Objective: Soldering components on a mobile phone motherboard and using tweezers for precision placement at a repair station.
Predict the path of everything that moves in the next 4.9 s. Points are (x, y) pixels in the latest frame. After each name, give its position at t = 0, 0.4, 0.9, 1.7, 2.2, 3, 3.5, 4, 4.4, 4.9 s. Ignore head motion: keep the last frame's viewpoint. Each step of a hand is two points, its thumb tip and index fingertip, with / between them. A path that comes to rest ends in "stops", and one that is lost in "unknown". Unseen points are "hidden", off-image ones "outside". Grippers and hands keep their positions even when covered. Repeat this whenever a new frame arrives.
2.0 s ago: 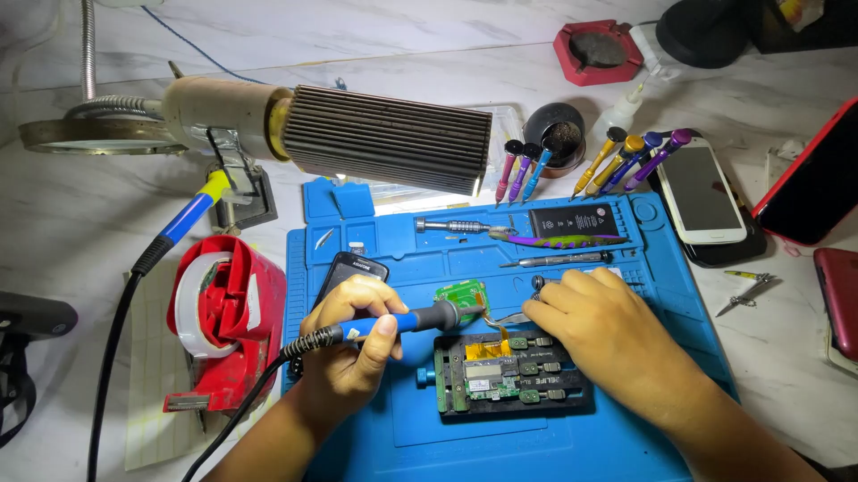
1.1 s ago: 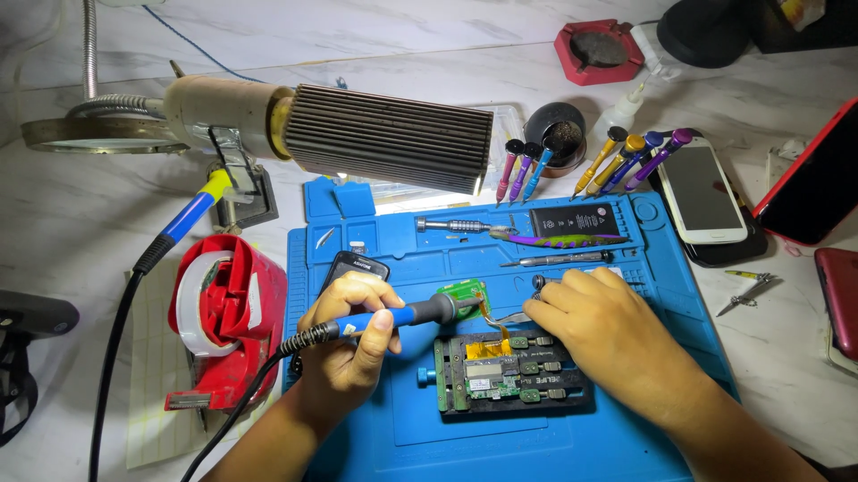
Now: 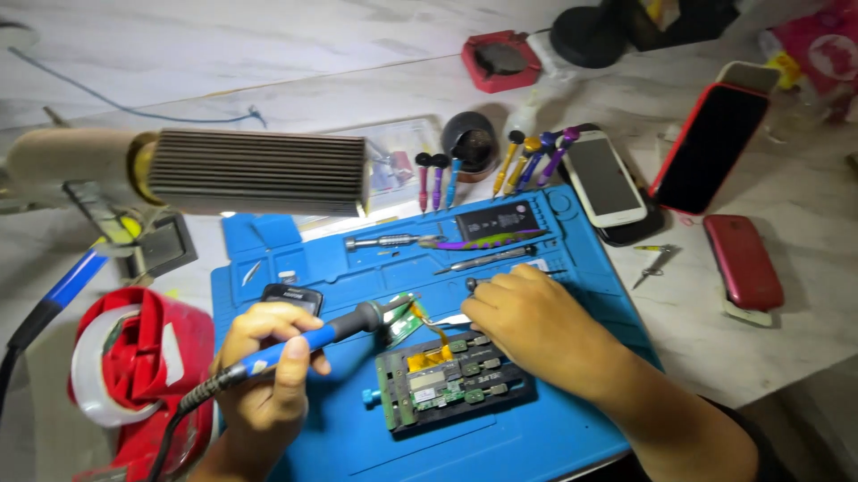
blue soldering iron: (306, 343) (316, 350) (321, 368) (305, 372) (292, 364) (302, 366) stops
black tweezers: (461, 320) (486, 323) stops
smartphone in red case: (709, 147) (709, 147) (714, 141) (756, 139) (740, 259) (613, 392) (599, 390) stops
left hand: (298, 339)/(297, 344) (305, 352)/(301, 355) (322, 378)/(311, 368) (313, 375)/(302, 368) (288, 363)/(280, 361) (302, 368)/(287, 368) stops
right hand: (475, 318)/(482, 326) (499, 281)/(509, 290) (664, 162)/(759, 147) (702, 145)/(813, 136) (742, 335)/(751, 232) (663, 419)/(651, 346) (623, 414)/(658, 329) outside/(599, 412) outside/(607, 415) (672, 474)/(623, 413)

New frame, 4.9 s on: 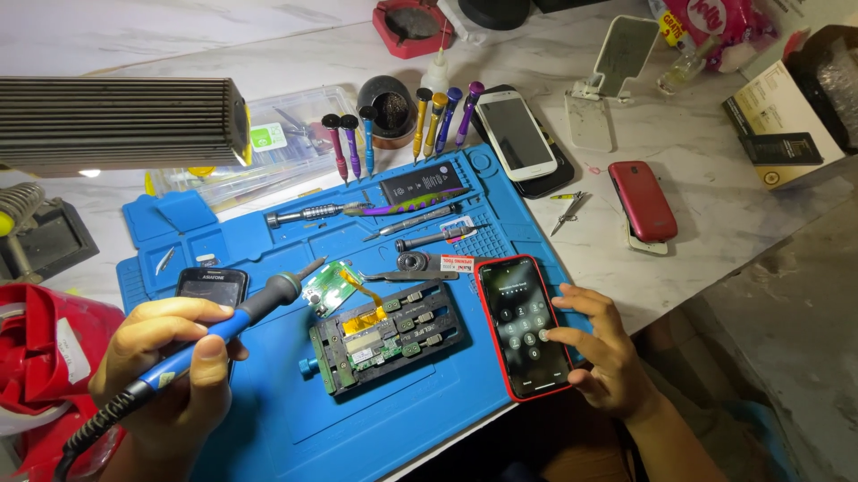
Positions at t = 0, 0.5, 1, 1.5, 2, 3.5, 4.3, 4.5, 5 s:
right hand: (580, 381)/(544, 341) (573, 373)/(541, 321) (573, 361)/(536, 307) (586, 349)/(547, 291) (577, 356)/(539, 319) (571, 367)/(539, 327) (574, 361)/(536, 325) (574, 354)/(532, 311) (582, 373)/(543, 342)

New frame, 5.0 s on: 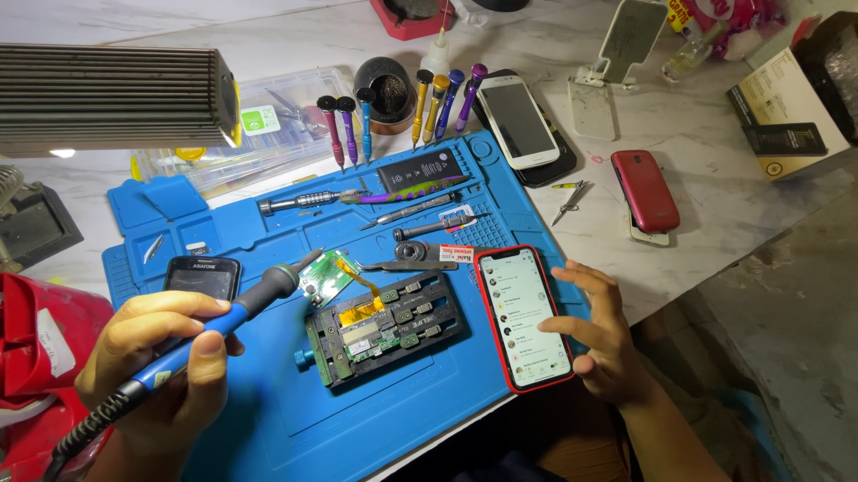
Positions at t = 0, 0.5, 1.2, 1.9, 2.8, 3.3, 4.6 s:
right hand: (584, 366)/(544, 334) (592, 407)/(547, 355) (579, 440)/(542, 377) (588, 410)/(548, 346) (594, 395)/(556, 337) (591, 418)/(549, 360) (557, 431)/(519, 358)

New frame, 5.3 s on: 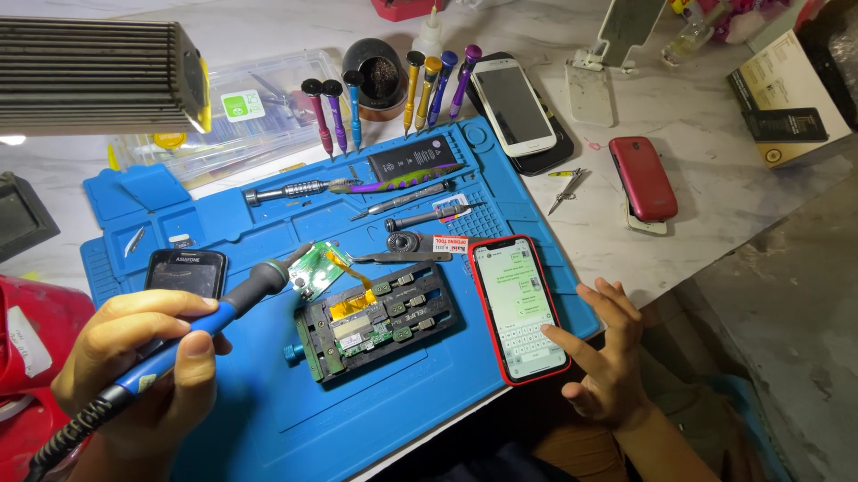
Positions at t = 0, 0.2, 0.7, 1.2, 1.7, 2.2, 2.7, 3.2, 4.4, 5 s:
right hand: (573, 398)/(543, 331) (574, 422)/(545, 350) (573, 418)/(546, 349) (571, 420)/(544, 352) (551, 423)/(515, 351) (575, 400)/(545, 333) (576, 410)/(547, 344) (570, 397)/(542, 330) (554, 419)/(518, 346) (573, 394)/(548, 340)

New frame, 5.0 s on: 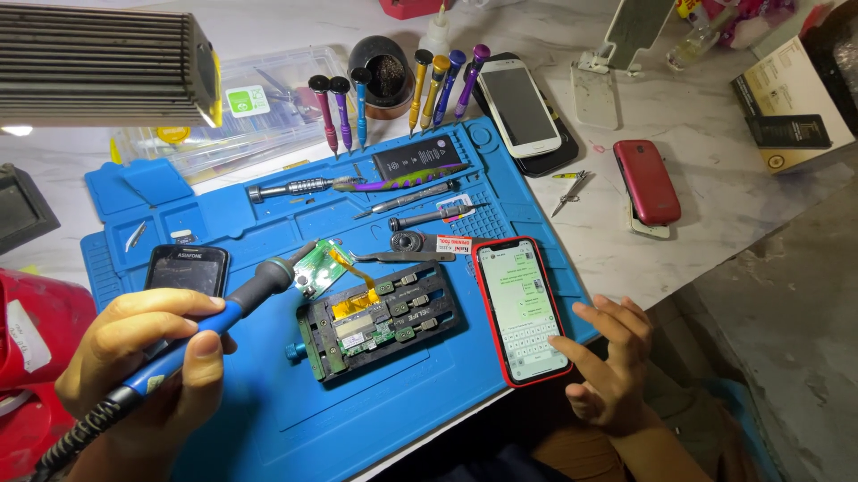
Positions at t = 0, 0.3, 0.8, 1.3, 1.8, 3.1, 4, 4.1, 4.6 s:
right hand: (577, 398)/(551, 342) (551, 415)/(520, 349) (581, 381)/(558, 319) (581, 384)/(559, 319) (575, 372)/(549, 300) (577, 313)/(516, 287) (587, 320)/(525, 284) (588, 324)/(526, 286) (584, 317)/(525, 279)

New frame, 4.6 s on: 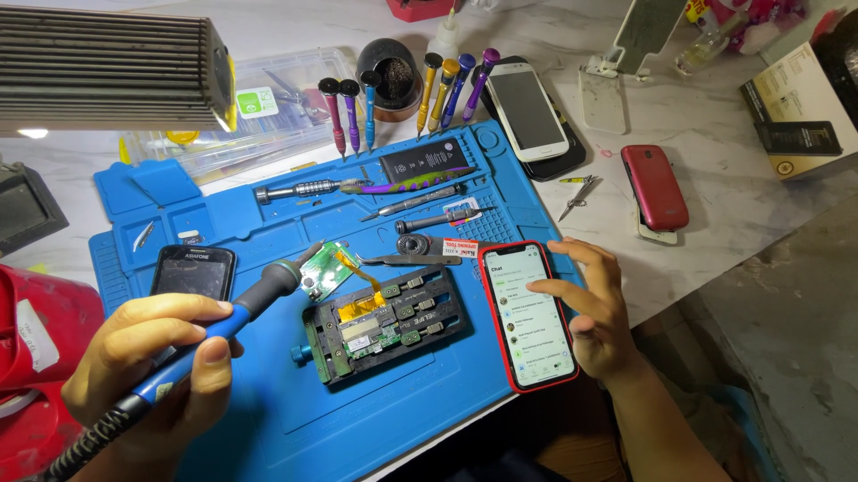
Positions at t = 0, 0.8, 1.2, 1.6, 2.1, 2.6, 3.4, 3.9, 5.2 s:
blue soldering iron: (217, 329) (214, 329) (217, 327) (217, 328) (216, 330) (215, 330) (215, 332) (213, 336) (205, 343)
smartphone in red case: (528, 316) (528, 316) (528, 316) (528, 316) (528, 316) (528, 316) (528, 316) (522, 306) (611, 146)
right hand: (592, 327)/(531, 286) (562, 318)/(552, 271) (544, 390)/(555, 264) (546, 395)/(550, 266) (545, 394)/(550, 266) (544, 393)/(549, 265) (538, 384)/(552, 258) (502, 362)/(527, 272) (583, 163)/(637, 94)

